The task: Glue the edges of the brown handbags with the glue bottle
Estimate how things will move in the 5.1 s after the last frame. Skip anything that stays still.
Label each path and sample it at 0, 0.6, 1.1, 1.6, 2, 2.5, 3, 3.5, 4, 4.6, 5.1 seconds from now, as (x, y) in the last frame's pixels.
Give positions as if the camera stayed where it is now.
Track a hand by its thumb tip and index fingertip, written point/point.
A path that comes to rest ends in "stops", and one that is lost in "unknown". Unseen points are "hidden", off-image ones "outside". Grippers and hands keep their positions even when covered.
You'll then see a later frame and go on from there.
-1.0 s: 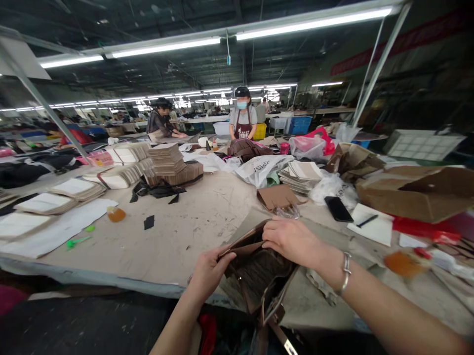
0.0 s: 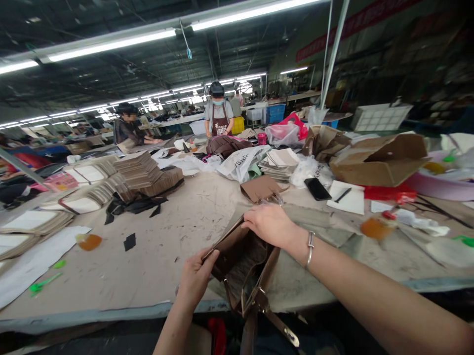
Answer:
left hand: (217, 251)/(222, 247) (219, 253)/(223, 251) (222, 256)/(224, 255) (220, 256)/(222, 245) (230, 245)/(231, 239) (240, 237)/(235, 235) (234, 225)/(232, 232) (238, 225)/(236, 232) (238, 226)/(236, 232) (243, 218)/(241, 225) (252, 221)/(255, 220)
right hand: (244, 225)/(251, 224) (243, 222)/(250, 221) (244, 223)/(244, 214) (244, 224)/(247, 222) (244, 221)/(248, 222) (243, 221)/(250, 223) (252, 226)/(244, 204) (255, 219)/(262, 220) (252, 215)/(253, 215) (251, 216)/(252, 213) (289, 254)/(291, 226)

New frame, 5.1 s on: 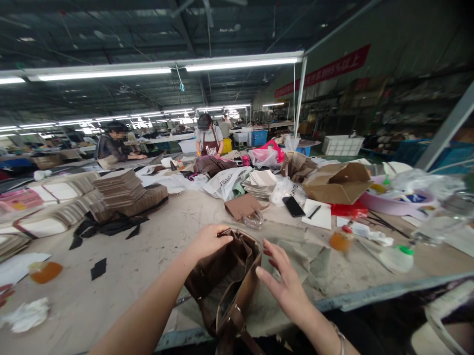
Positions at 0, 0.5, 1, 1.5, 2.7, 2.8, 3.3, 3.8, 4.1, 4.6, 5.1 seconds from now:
brown handbag: (226, 281) (230, 285) (230, 283) (224, 295) (223, 280) (221, 281) (220, 281) (218, 281) (220, 282) (221, 280) (218, 282)
left hand: (231, 237)/(234, 237) (230, 232)/(229, 238) (227, 232)/(228, 235) (195, 257)/(183, 269) (214, 240)/(207, 247) (214, 241)/(208, 249) (214, 235)/(212, 241) (213, 235)/(209, 244) (214, 233)/(212, 241) stops
right hand: (260, 266)/(263, 241) (244, 317)/(264, 267) outside/(195, 341) (281, 287)/(270, 274) (242, 247)/(242, 251) (242, 245)/(243, 251) (242, 248)/(240, 247) (238, 243)/(238, 248) (239, 242)/(240, 250) (235, 248)/(235, 236) (226, 239)/(234, 248)

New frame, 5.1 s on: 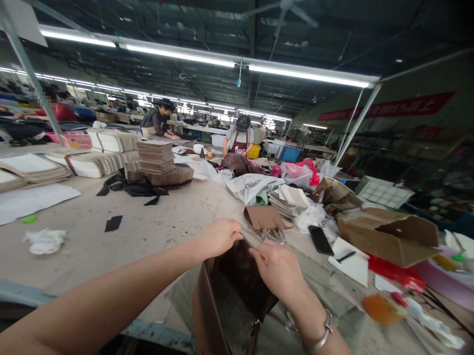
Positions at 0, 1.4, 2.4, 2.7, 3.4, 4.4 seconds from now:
brown handbag: (233, 296) (239, 319) (238, 323) (239, 319) (236, 313) (237, 281)
small grey-green cloth: (330, 301) (328, 330) (295, 313) (329, 316) (281, 291) (272, 287)
left hand: (242, 236)/(236, 243) (253, 244)/(244, 250) (254, 243)/(247, 250) (249, 242)/(242, 249) stops
right hand: (254, 249)/(260, 263) (313, 296)/(306, 298) (285, 278)/(294, 296) (316, 277)/(315, 287) (267, 257)/(269, 267) (264, 253)/(263, 264)

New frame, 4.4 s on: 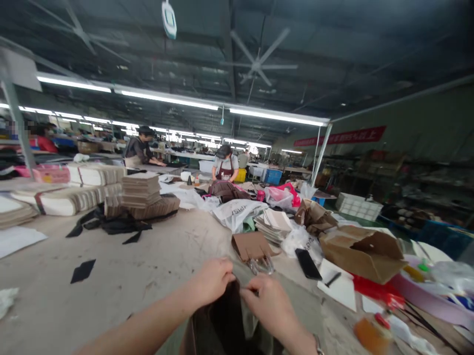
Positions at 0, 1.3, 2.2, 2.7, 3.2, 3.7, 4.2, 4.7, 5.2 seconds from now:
brown handbag: (222, 323) outside outside outside outside (237, 353) (239, 343) (231, 342) (245, 339)
small grey-green cloth: (256, 325) hidden (332, 354) stops
left hand: (234, 274)/(230, 283) (231, 279)/(227, 282) (200, 300)/(223, 274) (229, 284)/(225, 288) (229, 279)/(225, 285) (231, 276)/(230, 279) (233, 300)/(234, 256) (208, 288)/(223, 266) (241, 292)/(245, 260)

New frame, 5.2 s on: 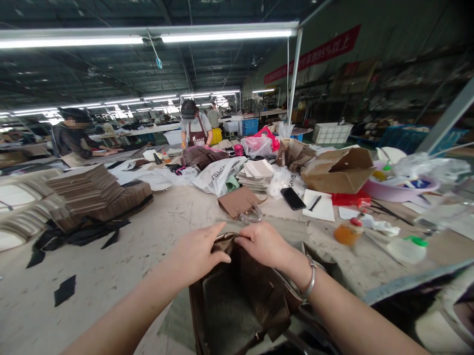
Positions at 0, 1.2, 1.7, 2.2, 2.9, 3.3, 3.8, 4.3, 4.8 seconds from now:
brown handbag: (238, 296) (238, 295) (238, 295) (239, 294) (247, 296) (251, 298) (248, 299) (253, 297) (249, 300)
left hand: (226, 257)/(225, 224) (229, 240)/(236, 241) (229, 241)/(234, 248) (224, 246)/(231, 230) (213, 248)/(217, 254) (216, 247)/(219, 255) (219, 260)/(220, 255) (216, 245)/(214, 254) (225, 247)/(224, 254)
right hand: (238, 239)/(243, 247) (236, 241)/(242, 248) (235, 242)/(242, 248) (234, 238)/(243, 241) (243, 237)/(251, 245) (232, 248)/(233, 227) (228, 242)/(234, 244) (228, 257)/(230, 236) (236, 242)/(230, 240)

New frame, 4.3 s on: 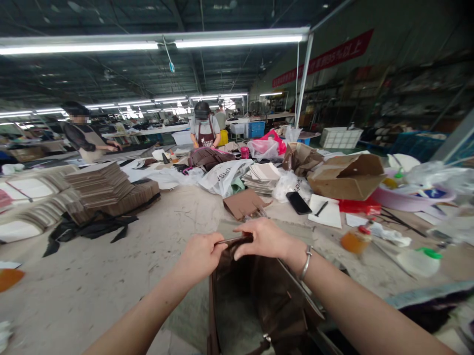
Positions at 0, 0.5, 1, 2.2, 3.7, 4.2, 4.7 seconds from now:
brown handbag: (258, 298) (254, 300) (248, 303) (250, 307) (252, 311) (253, 308) (241, 291)
small grey-green cloth: (332, 270) (332, 270) (332, 270) (249, 247) (245, 242) (250, 242) (240, 242)
left hand: (222, 244)/(220, 253) (231, 247)/(230, 254) (237, 249)/(233, 248) (228, 241)/(231, 249) (233, 238)/(233, 245) (235, 238)/(235, 245) (235, 246)/(237, 245)
right hand: (235, 256)/(236, 236) (242, 243)/(237, 241) (298, 265)/(304, 242) (243, 237)/(245, 235) (254, 238)/(253, 243) (256, 233)/(252, 233) (255, 236)/(260, 241)

